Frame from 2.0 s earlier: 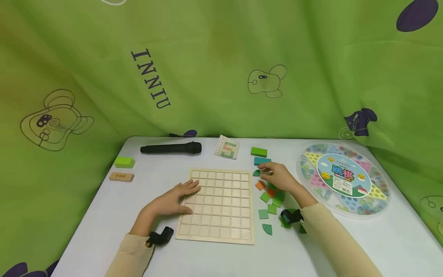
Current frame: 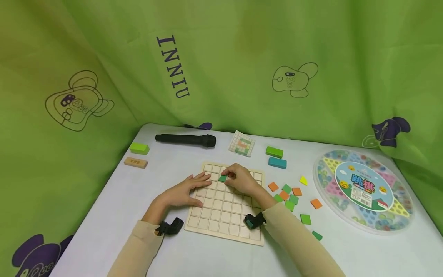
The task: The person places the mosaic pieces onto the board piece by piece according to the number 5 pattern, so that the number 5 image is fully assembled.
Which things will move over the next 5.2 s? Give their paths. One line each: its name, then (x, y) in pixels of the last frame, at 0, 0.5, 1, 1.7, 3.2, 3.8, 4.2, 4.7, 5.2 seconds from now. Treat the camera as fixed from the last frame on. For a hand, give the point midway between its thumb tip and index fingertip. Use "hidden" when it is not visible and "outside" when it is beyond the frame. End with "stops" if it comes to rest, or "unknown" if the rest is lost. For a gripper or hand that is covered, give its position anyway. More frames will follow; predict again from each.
orange square tile: (273, 186) (273, 186) (273, 186) (273, 185) (220, 186) stops
right hand: (223, 180) (229, 177) (268, 180) (274, 185) (220, 187) (233, 185) (283, 187) (300, 191) (300, 192)

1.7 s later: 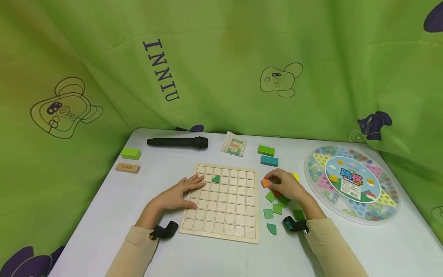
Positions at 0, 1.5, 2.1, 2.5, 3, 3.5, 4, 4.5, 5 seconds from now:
orange square tile: (266, 183) (214, 186) stops
orange square tile: (289, 188) (289, 188) (289, 188) (290, 188) (290, 188) (290, 188) (285, 184) (243, 190) (215, 193)
right hand: (267, 183) (213, 188) (227, 185) (276, 184) (292, 188) (292, 189) (286, 186) (243, 192) (216, 195)

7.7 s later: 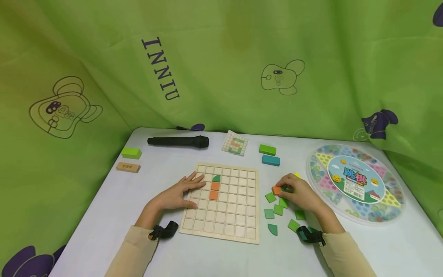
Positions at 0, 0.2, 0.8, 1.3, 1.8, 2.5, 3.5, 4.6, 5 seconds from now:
orange square tile: (277, 190) (275, 188) (242, 196) (222, 196) stops
orange square tile: (310, 199) (310, 199) (310, 199) (310, 199) (310, 199) (310, 199) (310, 199) (308, 200) (294, 200)
right hand: (277, 192) (275, 190) (243, 197) (222, 198) (222, 198) (238, 188) (312, 200) (310, 202) (295, 201)

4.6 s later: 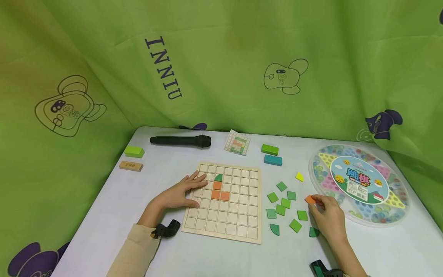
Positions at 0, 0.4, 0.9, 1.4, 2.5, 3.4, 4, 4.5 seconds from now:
orange square tile: (310, 200) (297, 200) (257, 198) (234, 197) stops
green square tile: (282, 186) (282, 186) (282, 186) (282, 186) (282, 186) (279, 184) (243, 176) (227, 178)
right hand: (312, 202) (297, 201) (257, 199) (234, 199) (275, 184) (281, 185) (244, 177) (227, 178)

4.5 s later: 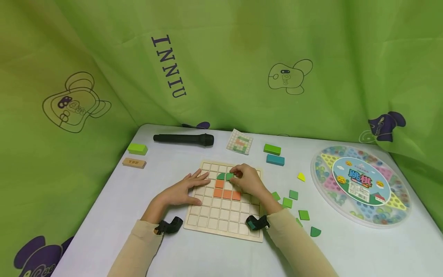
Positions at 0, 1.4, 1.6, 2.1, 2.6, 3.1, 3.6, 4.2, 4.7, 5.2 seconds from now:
bright green square tile: (276, 196) (276, 196) (276, 196) (274, 196) (266, 186) (243, 180) (238, 178) stops
right hand: (230, 177) (267, 186) (273, 192) (274, 197) (266, 188) (242, 181) (236, 179) (244, 178) (277, 184) (294, 195)

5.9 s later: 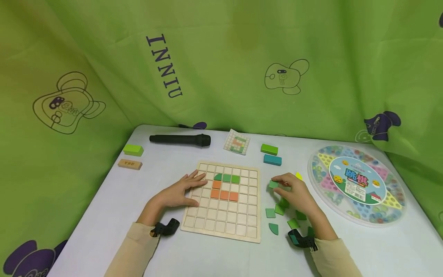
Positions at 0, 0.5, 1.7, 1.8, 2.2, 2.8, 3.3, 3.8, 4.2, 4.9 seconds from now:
green square tile: (273, 185) (247, 180) stops
yellow quarter-circle tile: (299, 175) (299, 175) (299, 175) (299, 175) (297, 178) (293, 178) (285, 179) (254, 190) (243, 196) (243, 198)
right hand: (273, 186) (246, 181) (287, 174) (293, 174) (296, 176) (294, 178) (286, 180) (254, 191) (243, 198) (241, 199)

